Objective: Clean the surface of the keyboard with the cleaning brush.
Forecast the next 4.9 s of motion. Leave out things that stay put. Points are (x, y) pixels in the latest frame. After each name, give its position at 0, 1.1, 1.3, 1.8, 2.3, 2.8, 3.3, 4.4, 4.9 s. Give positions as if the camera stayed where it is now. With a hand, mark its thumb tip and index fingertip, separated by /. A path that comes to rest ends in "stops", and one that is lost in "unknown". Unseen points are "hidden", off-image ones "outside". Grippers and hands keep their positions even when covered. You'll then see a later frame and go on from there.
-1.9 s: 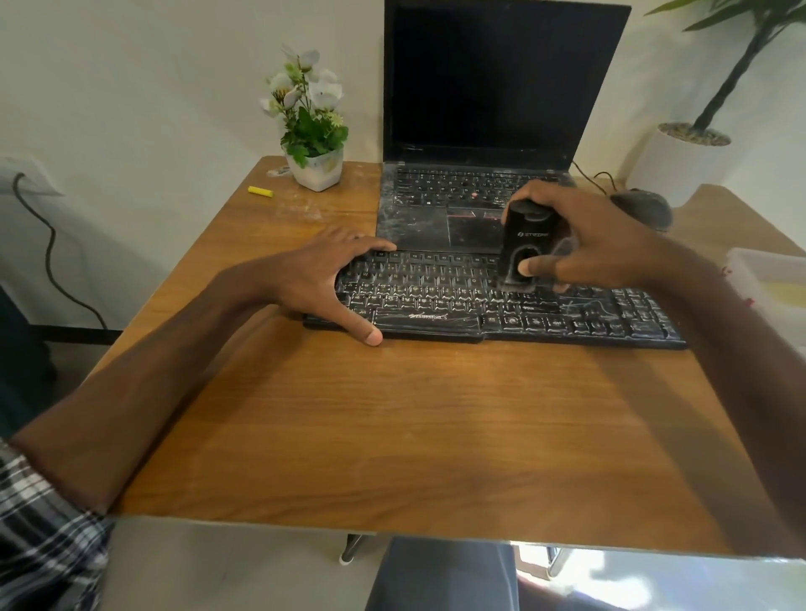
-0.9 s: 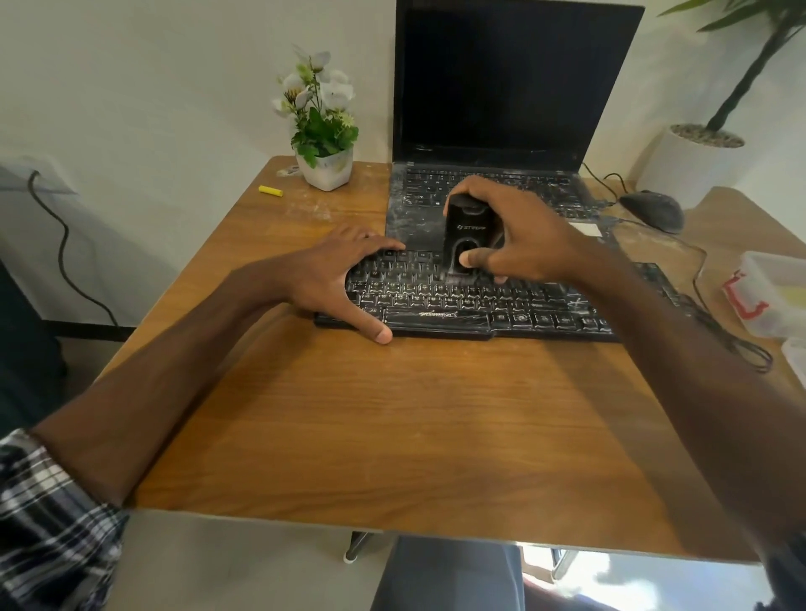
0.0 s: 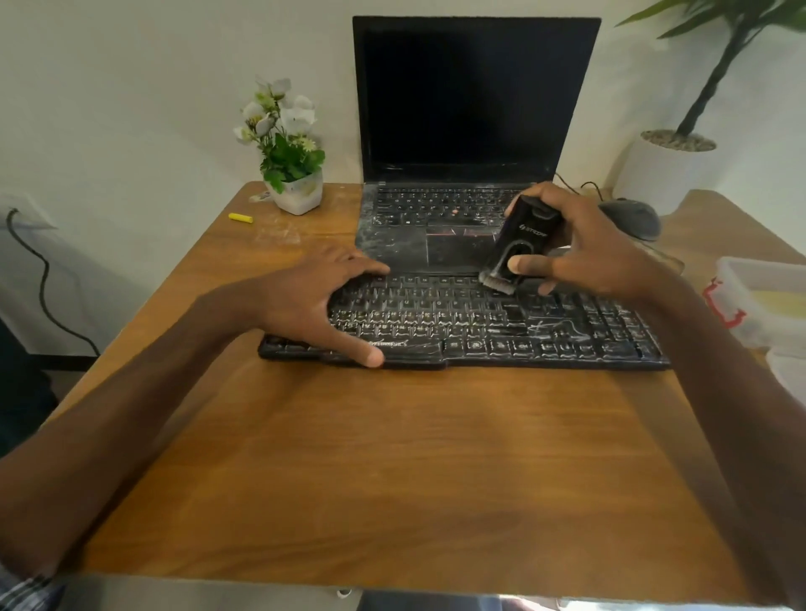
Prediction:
black cleaning brush: (520, 244) (515, 273) (535, 274) (538, 274) (568, 268) (577, 279) (590, 277) (612, 278) (610, 277)
left hand: (371, 360)/(391, 266) (467, 379)/(475, 272) (466, 379)/(474, 272) (466, 376)/(470, 272) (465, 378)/(473, 273) (465, 378)/(473, 272) (466, 379)/(475, 272) (547, 378)/(529, 283) (546, 378)/(528, 285)
right hand: (515, 268)/(514, 214) (512, 297)/(490, 246) (534, 298)/(511, 245) (539, 297)/(522, 244) (570, 295)/(538, 245) (574, 303)/(554, 247) (584, 304)/(564, 245) (606, 301)/(587, 246) (603, 306)/(587, 247)

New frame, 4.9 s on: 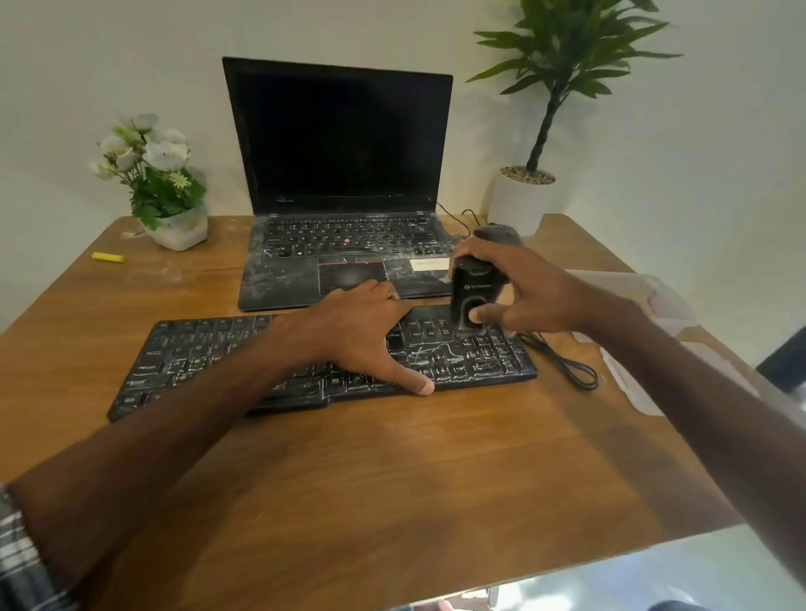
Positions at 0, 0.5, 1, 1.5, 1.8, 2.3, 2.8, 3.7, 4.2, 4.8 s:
black cleaning brush: (474, 294) (504, 284) (527, 292) (528, 302) (507, 309) (481, 308) (460, 302) (516, 301) (460, 313) (471, 312)
right hand: (472, 319)/(453, 269) (505, 305)/(487, 258) (526, 314)/(513, 264) (515, 329)/(520, 278) (491, 335)/(498, 284) (475, 335)/(469, 282) (460, 330)/(441, 276) (514, 328)/(497, 275) (450, 340)/(449, 283) (456, 340)/(468, 283)

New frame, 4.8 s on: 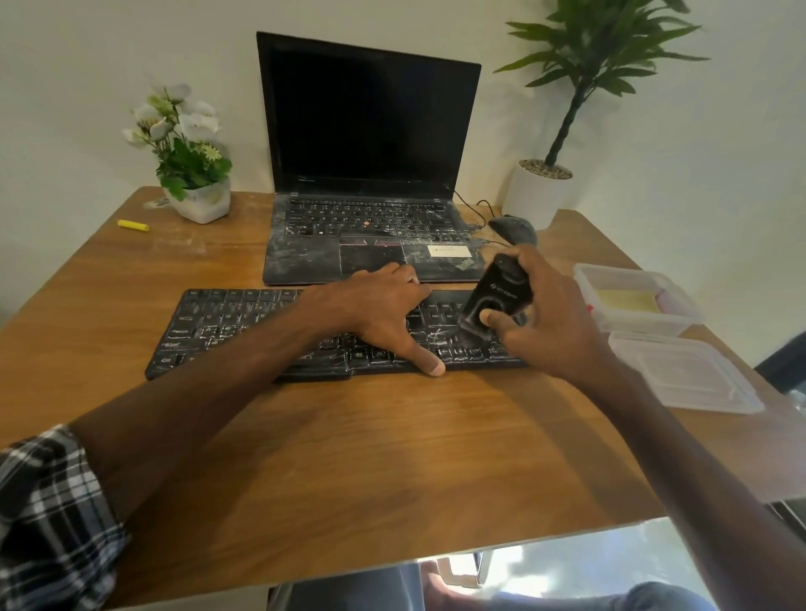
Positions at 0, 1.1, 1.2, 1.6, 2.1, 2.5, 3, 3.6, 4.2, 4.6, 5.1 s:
black cleaning brush: (494, 296) (439, 304) (443, 310) (457, 303) (468, 301) (463, 292) (457, 292) (438, 292) (389, 289) (419, 294) (363, 294)
left hand: (439, 370)/(431, 288) (448, 371)/(431, 312) (448, 370)/(430, 309) (440, 369)/(416, 309) (439, 370)/(428, 301) (438, 368)/(437, 294) (352, 373)/(355, 280) (236, 392)/(270, 280) (230, 387)/(260, 282) stops
right hand: (478, 322)/(493, 268) (435, 327)/(425, 280) (440, 331)/(424, 287) (452, 325)/(443, 278) (462, 323)/(460, 273) (452, 311)/(465, 256) (445, 315)/(455, 247) (430, 311)/(441, 253) (381, 310)/(395, 255) (411, 316)/(422, 261) (354, 321)/(362, 262)

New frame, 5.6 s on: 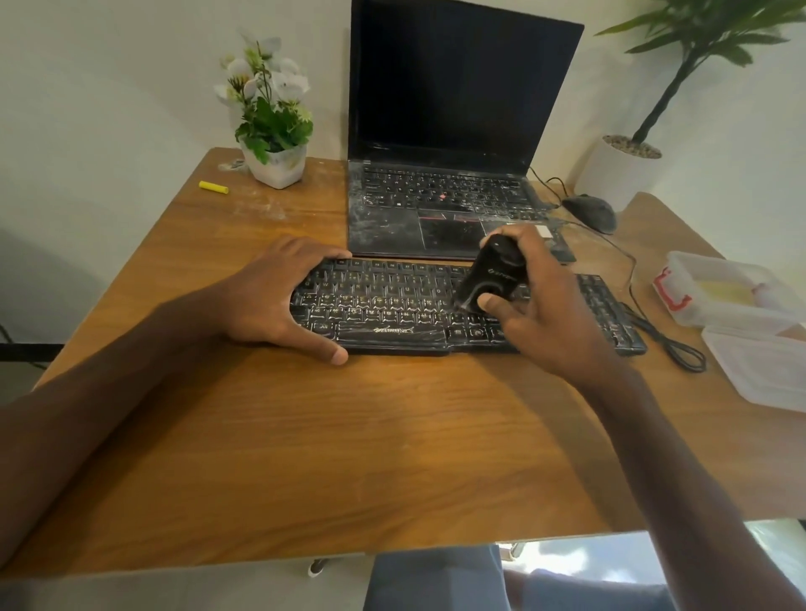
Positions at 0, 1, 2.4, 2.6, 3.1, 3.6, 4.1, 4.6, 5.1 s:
black cleaning brush: (490, 273) (455, 274) (433, 267) (419, 268) (447, 261) (384, 270) (431, 260) (376, 266) (392, 263)
right hand: (480, 301)/(488, 244) (444, 303)/(450, 240) (426, 293)/(428, 231) (413, 297)/(409, 234) (434, 285)/(442, 222) (378, 297)/(373, 236) (419, 286)/(425, 223) (368, 292)/(363, 230) (385, 293)/(381, 229)

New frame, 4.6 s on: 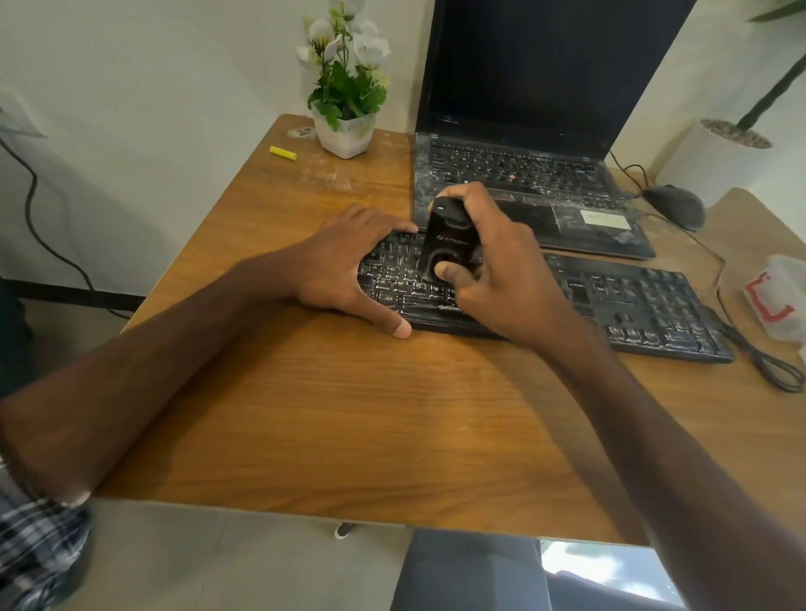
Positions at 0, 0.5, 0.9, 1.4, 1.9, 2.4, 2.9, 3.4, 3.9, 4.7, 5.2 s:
black cleaning brush: (448, 242) (465, 240) (520, 223) (496, 226) (524, 248) (555, 253) (489, 239) (448, 227) (459, 233) (397, 225) (386, 240)
left hand: (408, 329)/(416, 230) (407, 329)/(415, 230) (403, 329)/(414, 229) (403, 329)/(414, 231) (402, 330)/(415, 230) (402, 328)/(415, 229) (402, 330)/(415, 229) (384, 321)/(406, 222) (338, 321)/(372, 222) (354, 320)/(370, 224) (356, 323)/(373, 228)
right hand: (437, 268)/(440, 202) (454, 270)/(458, 203) (503, 245)/(527, 179) (482, 251)/(495, 181) (513, 271)/(524, 208) (541, 275)/(559, 207) (476, 265)/(487, 199) (438, 254)/(441, 186) (447, 264)/(448, 197) (386, 253)/(402, 190) (377, 272)/(366, 199)

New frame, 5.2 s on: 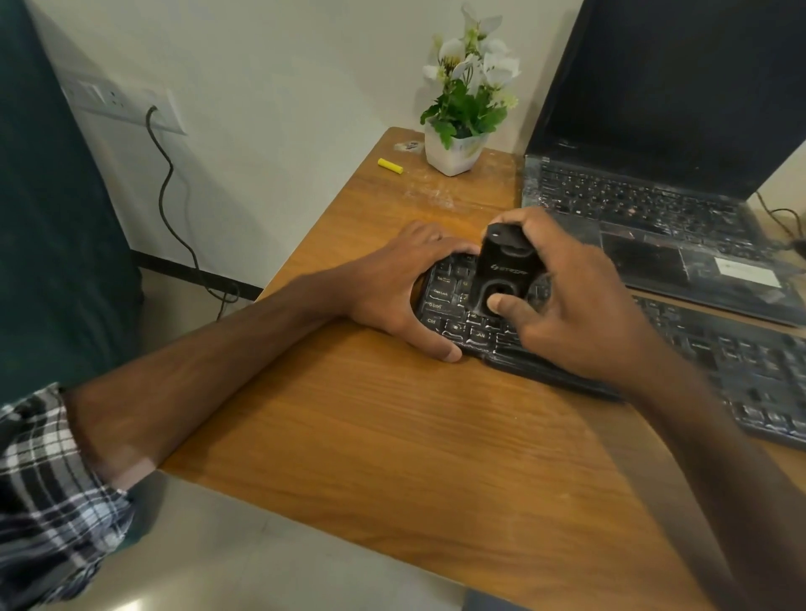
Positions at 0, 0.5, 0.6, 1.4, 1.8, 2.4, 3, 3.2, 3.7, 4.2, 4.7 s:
black cleaning brush: (504, 273) (530, 228) (523, 253) (536, 217) (479, 257) (452, 260) (490, 243) (482, 254) (447, 270) (440, 248) (485, 280)
left hand: (453, 352)/(480, 254) (452, 349)/(475, 253) (449, 350)/(474, 251) (447, 354)/(465, 219) (456, 352)/(471, 216) (439, 349)/(467, 221) (417, 357)/(465, 223) (422, 360)/(464, 223) (429, 355)/(459, 249) stops
right hand: (487, 304)/(489, 228) (510, 255)/(540, 188) (503, 280)/(520, 208) (519, 241)/(548, 176) (459, 281)/(474, 211) (434, 278)/(455, 208) (473, 262)/(500, 203) (463, 279)/(479, 212) (431, 296)/(422, 230) (426, 276)/(421, 199) (471, 308)/(463, 251)

